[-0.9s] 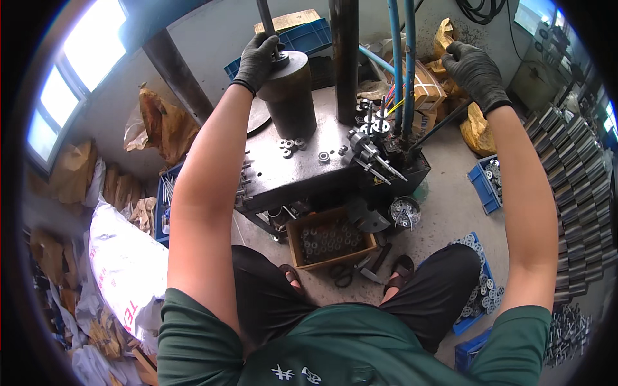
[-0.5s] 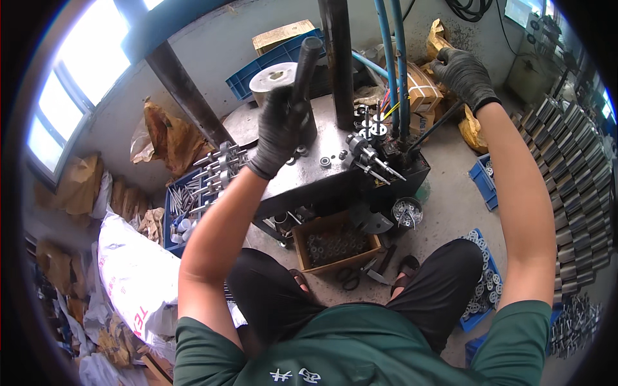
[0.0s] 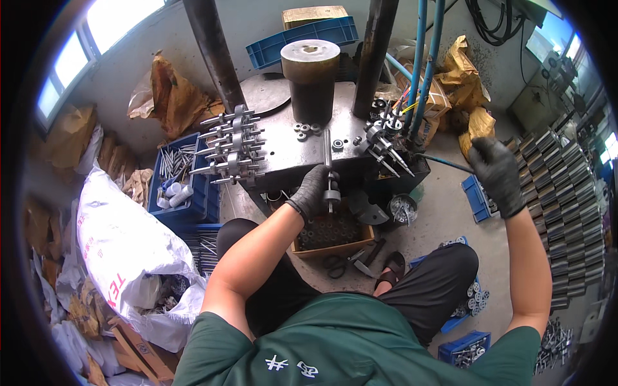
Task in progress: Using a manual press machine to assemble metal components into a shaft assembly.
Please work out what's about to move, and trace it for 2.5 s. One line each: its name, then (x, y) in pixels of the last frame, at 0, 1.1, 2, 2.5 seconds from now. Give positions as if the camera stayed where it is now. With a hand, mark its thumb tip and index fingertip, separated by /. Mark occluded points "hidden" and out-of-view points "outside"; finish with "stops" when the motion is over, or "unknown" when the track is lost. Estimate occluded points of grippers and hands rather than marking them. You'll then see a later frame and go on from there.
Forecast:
steel shaft assembly with rotor and bearing: (331, 192) (353, 202) (348, 202) (360, 239)
left hand: (330, 167)/(331, 173) (350, 193)/(351, 182) (352, 209)/(352, 186) (350, 238)/(371, 222)
right hand: (472, 147)/(473, 141) (365, 217)/(354, 194) (373, 199)/(353, 202) (373, 202)/(359, 199)

